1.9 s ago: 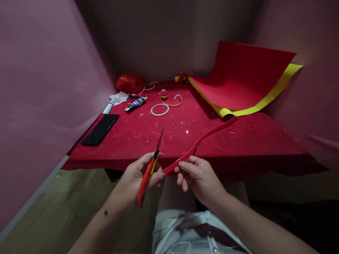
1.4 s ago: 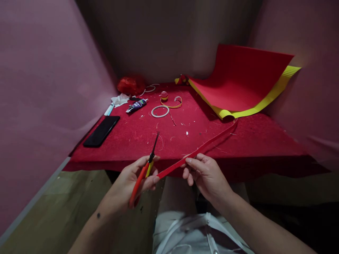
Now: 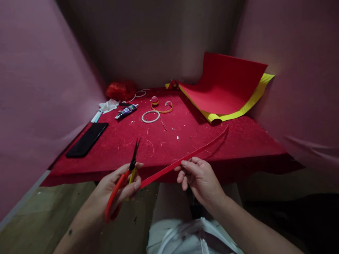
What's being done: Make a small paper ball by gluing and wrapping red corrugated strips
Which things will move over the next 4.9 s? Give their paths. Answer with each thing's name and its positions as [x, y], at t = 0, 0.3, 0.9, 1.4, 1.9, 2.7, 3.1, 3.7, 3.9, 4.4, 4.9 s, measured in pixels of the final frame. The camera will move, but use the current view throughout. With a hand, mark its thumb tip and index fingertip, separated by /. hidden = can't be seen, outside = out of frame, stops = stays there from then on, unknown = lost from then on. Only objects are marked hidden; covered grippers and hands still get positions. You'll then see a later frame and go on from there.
scissors with red and yellow handles: [130, 171] [129, 171] [129, 171] [131, 173] [129, 176] [167, 181] [166, 183] stops
long red corrugated paper strip: [185, 158] [185, 157] [185, 158] [185, 160] [193, 156] [195, 153] [194, 155] stops
left hand: [142, 179]/[142, 167] [141, 181]/[140, 167] [141, 186]/[141, 168] [140, 189]/[141, 167] [134, 189]/[135, 167] [150, 193]/[163, 172] [146, 199]/[161, 174] [143, 197]/[161, 175] [141, 198]/[160, 176] [149, 190]/[163, 173] [145, 192]/[161, 174]
right hand: [181, 160]/[181, 168] [184, 157]/[186, 163] [192, 152]/[194, 157] [183, 164]/[182, 167] [181, 163]/[182, 167] [180, 166]/[179, 163] [185, 162]/[184, 164] [184, 163]/[181, 165] [184, 162]/[181, 164] [185, 161]/[183, 162] [184, 165]/[182, 164]

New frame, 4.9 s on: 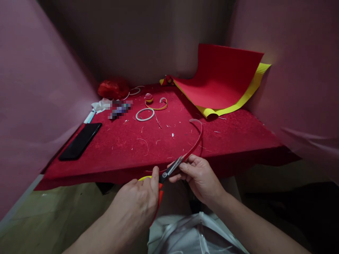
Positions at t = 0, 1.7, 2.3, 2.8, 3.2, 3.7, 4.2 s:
scissors with red and yellow handles: [161, 183] [146, 175] [137, 172] [138, 170] [147, 175] [168, 176] [167, 175]
long red corrugated paper strip: [188, 155] [183, 158] [176, 159] [176, 161] [177, 162] [194, 152] [195, 152]
left hand: [139, 192]/[156, 173] [148, 178]/[153, 166] [143, 178]/[141, 163] [143, 175]/[144, 160] [141, 181]/[147, 158] [155, 184]/[165, 164] [153, 183]/[163, 166]
right hand: [177, 163]/[175, 162] [192, 147]/[186, 150] [194, 146]/[190, 150] [191, 150]/[194, 154] [192, 151]/[194, 148] [191, 153]/[190, 151] [191, 154]/[189, 152]

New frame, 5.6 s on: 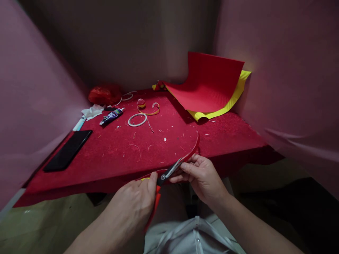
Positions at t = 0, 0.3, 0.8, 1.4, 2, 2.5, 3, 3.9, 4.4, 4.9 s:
scissors with red and yellow handles: [159, 184] [159, 185] [161, 185] [160, 186] [162, 187] [141, 169] [149, 176] [137, 175] stops
long red corrugated paper strip: [186, 158] [186, 159] [187, 158] [186, 158] [187, 158] [169, 176] [171, 173] [166, 171] stops
left hand: [141, 195]/[154, 174] [143, 195]/[155, 176] [142, 198]/[157, 174] [142, 198]/[156, 182] [145, 200]/[159, 179] [143, 179]/[146, 157] [160, 184]/[159, 167] [146, 186]/[147, 169] stops
right hand: [179, 164]/[178, 161] [179, 165]/[177, 161] [177, 168]/[175, 164] [175, 167]/[174, 163] [172, 170]/[170, 169] [177, 168]/[178, 167] [189, 156]/[189, 156] [197, 146]/[199, 150] [197, 146]/[199, 150] [193, 150]/[195, 152]

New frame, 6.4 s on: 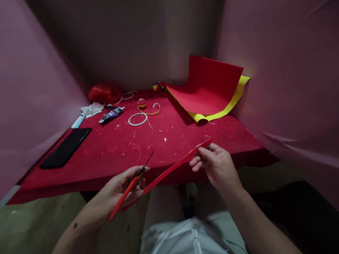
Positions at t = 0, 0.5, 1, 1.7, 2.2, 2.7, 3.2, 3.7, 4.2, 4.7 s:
scissors with red and yellow handles: [137, 177] [140, 173] [148, 174] [160, 186] [159, 187] [160, 187] [145, 172] [134, 177] [117, 183] [109, 181]
long red corrugated paper strip: [167, 172] [161, 176] [165, 177] [180, 163] [181, 163] [181, 162] [171, 172] [164, 175] [163, 171] [169, 167]
left hand: [146, 189]/[150, 171] [149, 187]/[151, 167] [155, 184]/[158, 169] [145, 199]/[154, 180] [142, 199]/[155, 180] [139, 201]/[155, 181] [138, 186]/[148, 164] [144, 189]/[146, 172] [129, 196]/[133, 175] [123, 192]/[125, 172]
right hand: [197, 148]/[201, 151] [192, 155]/[192, 154] [173, 167]/[174, 171] [174, 167]/[171, 168] [174, 168]/[171, 169] [174, 167]/[172, 169] [176, 166]/[178, 170] [183, 160]/[187, 163] [186, 156]/[194, 158] [197, 153]/[202, 156]

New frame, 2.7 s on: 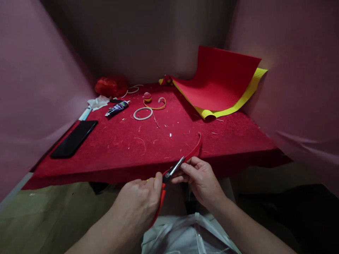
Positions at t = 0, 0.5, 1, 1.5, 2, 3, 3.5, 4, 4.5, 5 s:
scissors with red and yellow handles: [164, 182] [150, 166] [139, 171] [122, 176] [114, 174] [133, 168] [128, 162] [122, 157] [125, 164] [119, 167]
long red corrugated paper strip: [188, 158] [177, 168] [169, 171] [169, 166] [175, 163] [194, 158] [197, 157] [200, 156] [198, 157] [196, 160]
left hand: [144, 194]/[159, 176] [143, 179]/[153, 159] [149, 184]/[151, 167] [134, 189]/[138, 169] [128, 185]/[130, 165] [145, 179]/[147, 161] unknown
right hand: [180, 163]/[178, 165] [182, 162]/[184, 166] [190, 157]/[194, 160] [194, 153]/[201, 155] [205, 150]/[211, 154] [175, 168]/[172, 174] [176, 166]/[173, 171] [182, 165]/[178, 169] [181, 166]/[177, 172] [179, 165]/[174, 173]

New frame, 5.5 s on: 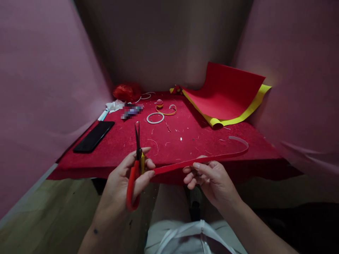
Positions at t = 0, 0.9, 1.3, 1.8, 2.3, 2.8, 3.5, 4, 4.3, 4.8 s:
scissors with red and yellow handles: [138, 160] [109, 134] [168, 155] [170, 157] [169, 157] [173, 161] [166, 160] [162, 160] [160, 161] [159, 162]
long red corrugated paper strip: [208, 159] [190, 158] [213, 141] [193, 146] [190, 148] [185, 154] [186, 158] stops
left hand: [156, 167]/[150, 150] [143, 145]/[140, 125] [180, 175]/[180, 148] [186, 168]/[179, 153] [183, 166]/[177, 155] [183, 171]/[182, 158] [179, 168]/[175, 157] [176, 170]/[171, 157] [173, 171]/[169, 157] [172, 173]/[167, 159]
right hand: [193, 163]/[189, 170] [174, 140]/[175, 148] [239, 52]/[239, 64] [214, 121]/[218, 124] [211, 130]/[212, 131] [199, 146]/[201, 147] [198, 148]/[204, 142] [200, 144]/[204, 146] [206, 140]/[210, 144] [209, 138]/[214, 142]

